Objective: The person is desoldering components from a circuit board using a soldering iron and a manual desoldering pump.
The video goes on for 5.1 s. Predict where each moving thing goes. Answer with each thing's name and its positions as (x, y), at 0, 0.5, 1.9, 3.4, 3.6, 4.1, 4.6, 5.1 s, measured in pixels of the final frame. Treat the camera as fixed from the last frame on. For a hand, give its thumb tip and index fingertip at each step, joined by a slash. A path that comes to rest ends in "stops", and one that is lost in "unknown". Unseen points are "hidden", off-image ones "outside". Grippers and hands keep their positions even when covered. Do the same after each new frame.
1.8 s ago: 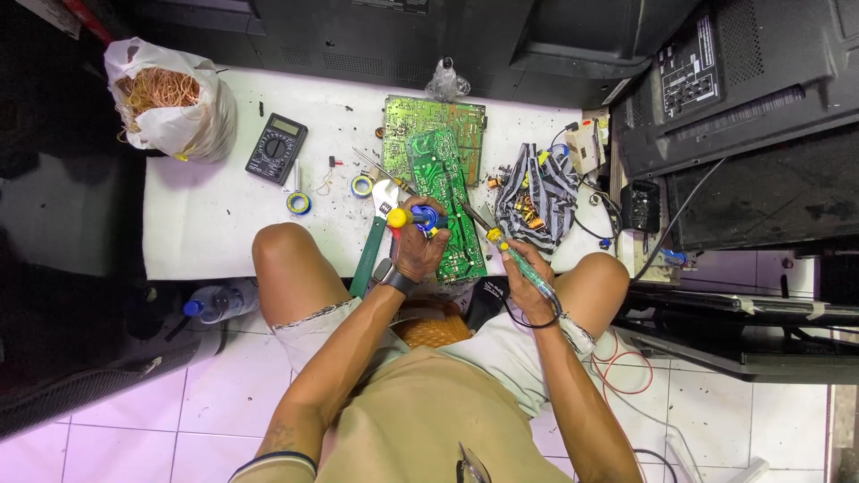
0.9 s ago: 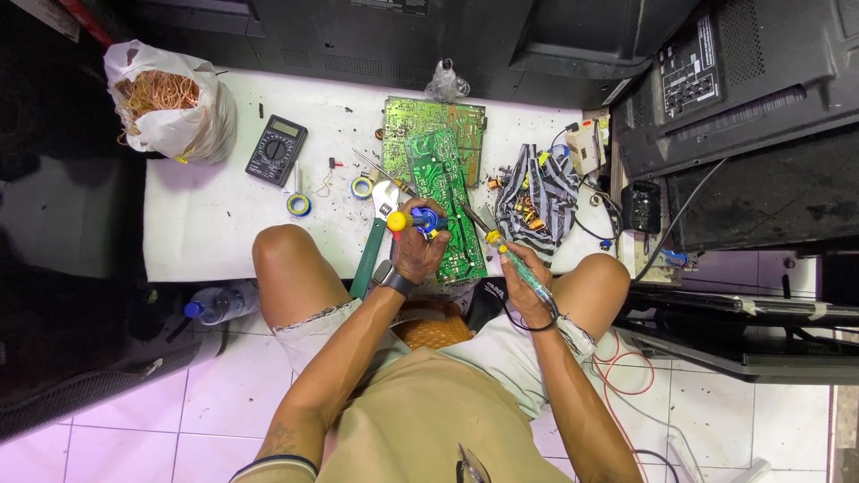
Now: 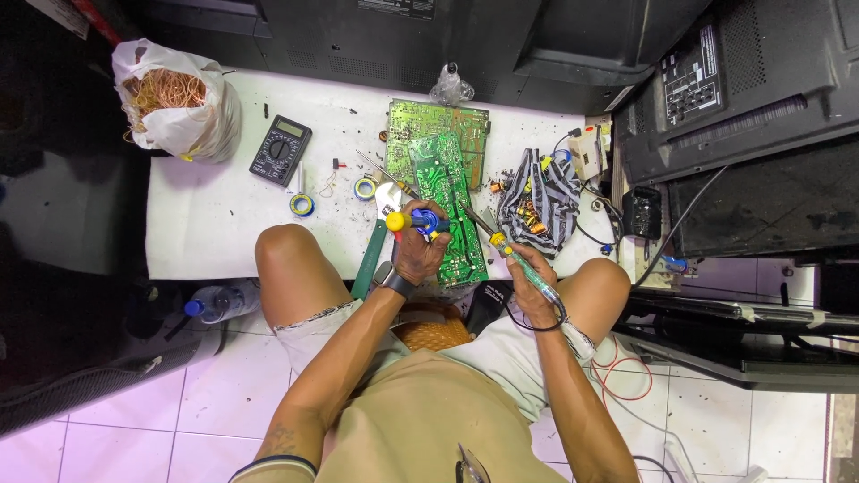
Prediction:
blue and yellow desoldering pump: (421, 221) (420, 222) (424, 221) (419, 205) (428, 178) (448, 169) (472, 191) (408, 231)
soldering iron with clear green handle: (510, 252) (510, 253) (510, 252) (511, 251) (510, 252) (512, 254) (529, 259) (514, 241)
left hand: (450, 236)/(431, 206) (447, 235)/(427, 205) (451, 236)/(433, 206) (443, 217)/(428, 188) (448, 189)/(435, 161) (467, 183)/(454, 153) (493, 211)/(479, 175) (435, 239)/(417, 223)
right hand: (512, 255)/(511, 245) (511, 256)/(511, 245) (511, 254)/(509, 244) (512, 254)/(511, 244) (512, 254)/(511, 244) (510, 254)/(510, 244) (531, 267)/(533, 255) (520, 248)/(518, 236)

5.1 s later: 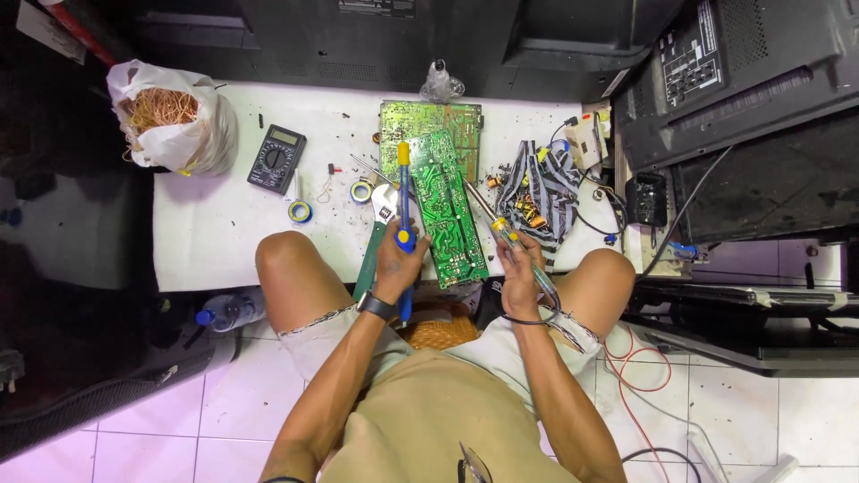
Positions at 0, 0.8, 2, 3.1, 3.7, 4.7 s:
blue and yellow desoldering pump: (404, 233) (412, 237) (413, 255) (431, 184) (404, 202) (399, 188)
soldering iron with clear green handle: (511, 237) (507, 232) (518, 222) (496, 265) (492, 265) (470, 261)
long dark green circuit board: (446, 207) (436, 242) (451, 226) (469, 223) (447, 223) (440, 215)
left hand: (431, 240)/(412, 225) (442, 241)/(431, 238) (437, 259)/(434, 251) (438, 194)/(430, 180) (415, 211)/(404, 200) (412, 197)/(398, 183)
right hand: (517, 244)/(515, 233) (514, 243)/(514, 232) (513, 226)/(520, 213) (494, 269)/(501, 257) (493, 274)/(499, 261) (467, 268)/(472, 253)

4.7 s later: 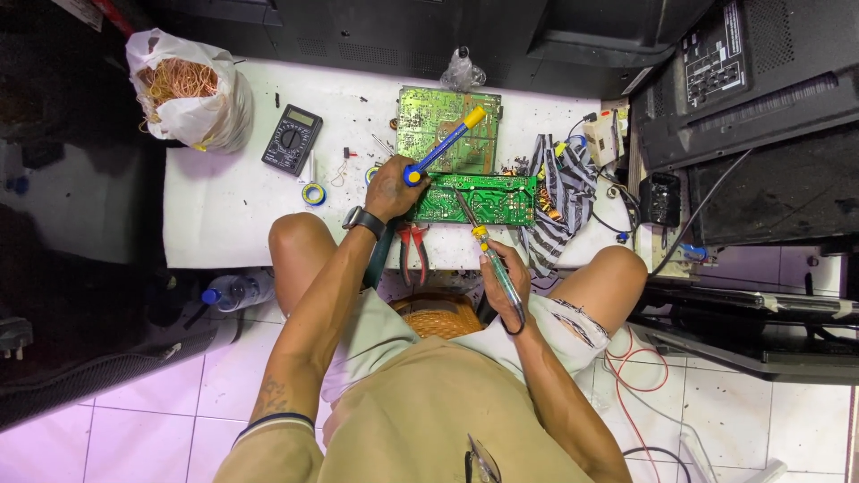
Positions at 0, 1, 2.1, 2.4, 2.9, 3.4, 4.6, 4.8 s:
blue and yellow desoldering pump: (416, 172) (431, 183) (434, 183) (437, 181) (398, 173) (393, 213) (402, 220) (402, 222)
left hand: (429, 182)/(416, 167) (440, 193)/(432, 188) (442, 193)/(434, 185) (441, 192)/(434, 183) (415, 184)/(406, 173) (420, 217)/(416, 211) (424, 227)/(421, 210) (424, 226)/(421, 210)
right hand: (484, 255)/(488, 241) (481, 254)/(487, 241) (467, 262)/(474, 248) stops

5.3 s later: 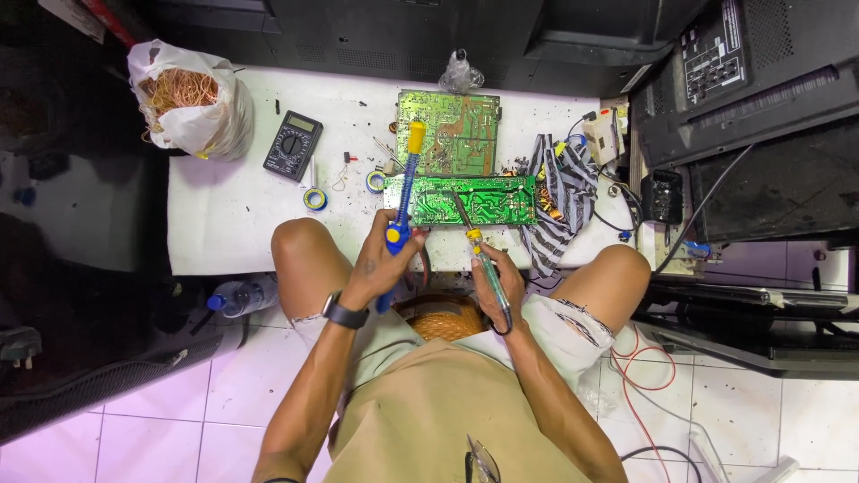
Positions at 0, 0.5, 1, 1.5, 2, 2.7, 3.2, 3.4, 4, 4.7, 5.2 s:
blue and yellow desoldering pump: (397, 232) (426, 313) (442, 330) (436, 349) (467, 303) (402, 186) (404, 192) stops
soldering iron with clear green handle: (481, 252) (533, 254) (547, 261) (519, 290) (599, 237) (486, 252) (484, 251) stops
left hand: (420, 241)/(409, 224) (440, 334)/(434, 307) (459, 365)/(448, 321) (509, 405)/(493, 346) (489, 335)/(481, 291) (415, 203)/(397, 167) (421, 209)/(401, 172) (424, 213)/(404, 175) stops
right hand: (476, 260)/(481, 246) (538, 271)/(540, 248) (553, 282)/(555, 261) (524, 310)/(524, 287) (607, 253)/(609, 233) (481, 259)/(484, 246) (480, 257)/(484, 244) (481, 257)/(485, 245) (481, 257)/(484, 245) (479, 257)/(483, 245) (482, 251)/(485, 239)

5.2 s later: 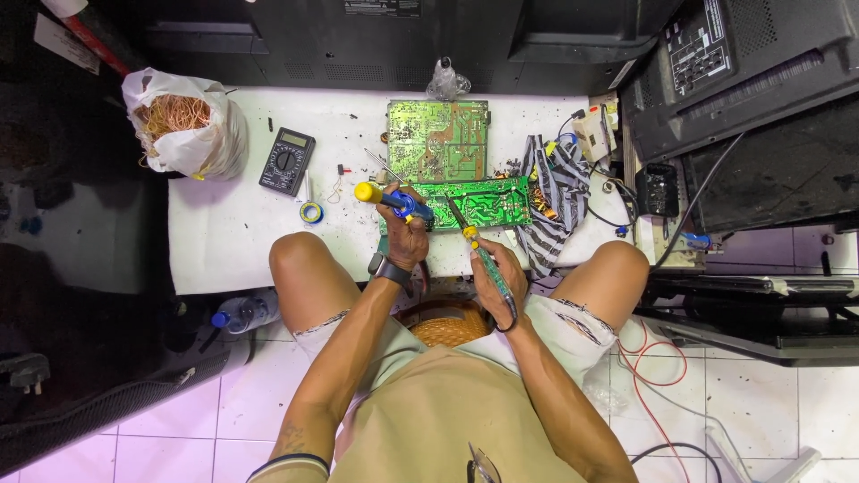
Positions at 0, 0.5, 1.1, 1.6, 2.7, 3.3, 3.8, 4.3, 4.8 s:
blue and yellow desoldering pump: (400, 204) (401, 203) (400, 200) (406, 162) (431, 133) (407, 143) (402, 182) (399, 190) (426, 217)
soldering iron with clear green handle: (479, 248) (477, 249) (476, 249) (477, 250) (476, 249) (502, 279) (516, 281) (521, 282) (554, 261)
long dark green circuit board: (456, 204) (456, 204) (456, 204) (456, 204) (456, 204) (456, 204) (457, 204) (461, 215) (471, 220)
left hand: (418, 223)/(399, 185) (419, 220)/(400, 184) (419, 219)/(401, 183) (418, 177)/(402, 144) (439, 148)/(429, 119) (417, 152)/(408, 127) (416, 213)/(390, 183) (417, 218)/(397, 194) (419, 229)/(427, 210)
right hand: (476, 254)/(479, 242) (474, 255)/(477, 243) (471, 255)/(476, 242) (471, 258)/(475, 243) (471, 257)/(475, 242) (498, 284)/(504, 272) (514, 288)/(518, 275) (520, 291)/(526, 277) (540, 278)/(547, 258)

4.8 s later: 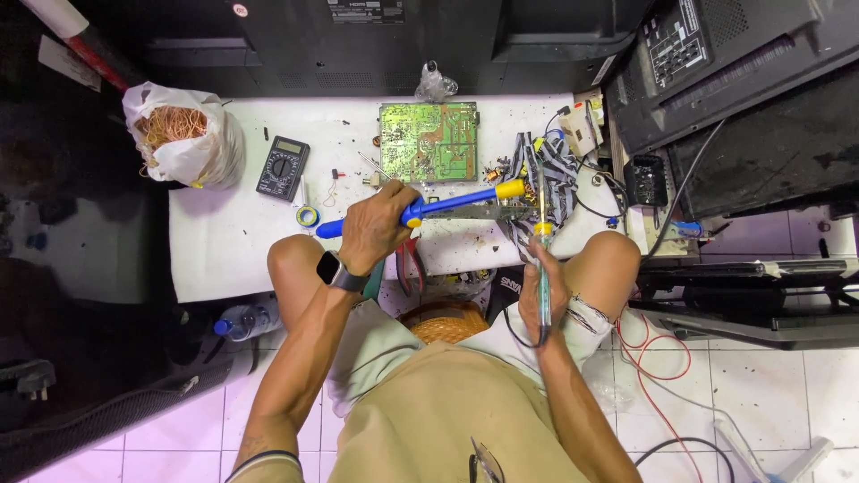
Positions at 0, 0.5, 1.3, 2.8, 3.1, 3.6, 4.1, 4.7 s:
blue and yellow desoldering pump: (416, 211) (402, 240) (307, 185) (429, 296) (430, 296) (428, 299) (428, 299) (435, 300)
soldering iron with clear green handle: (542, 247) (506, 213) (538, 204) (437, 209) (432, 214) (429, 218) (434, 215) (436, 214)
long dark green circuit board: (460, 212) (447, 221) (474, 211) (388, 243) (388, 245) (388, 246) (388, 245) (399, 244)
left hand: (409, 222)/(416, 203) (411, 244)/(407, 229) (340, 177)/(331, 179) (316, 249)/(362, 212) (323, 245)/(366, 212) (324, 249)/(368, 213) (324, 247)/(361, 210) (332, 253)/(366, 218)
right hand: (529, 265)/(535, 244) (488, 235)/(492, 222) (513, 227)/(519, 219) (410, 243)/(423, 218) (407, 243)/(418, 225) (406, 245)/(417, 230) (411, 244)/(421, 229) (411, 247)/(423, 226)

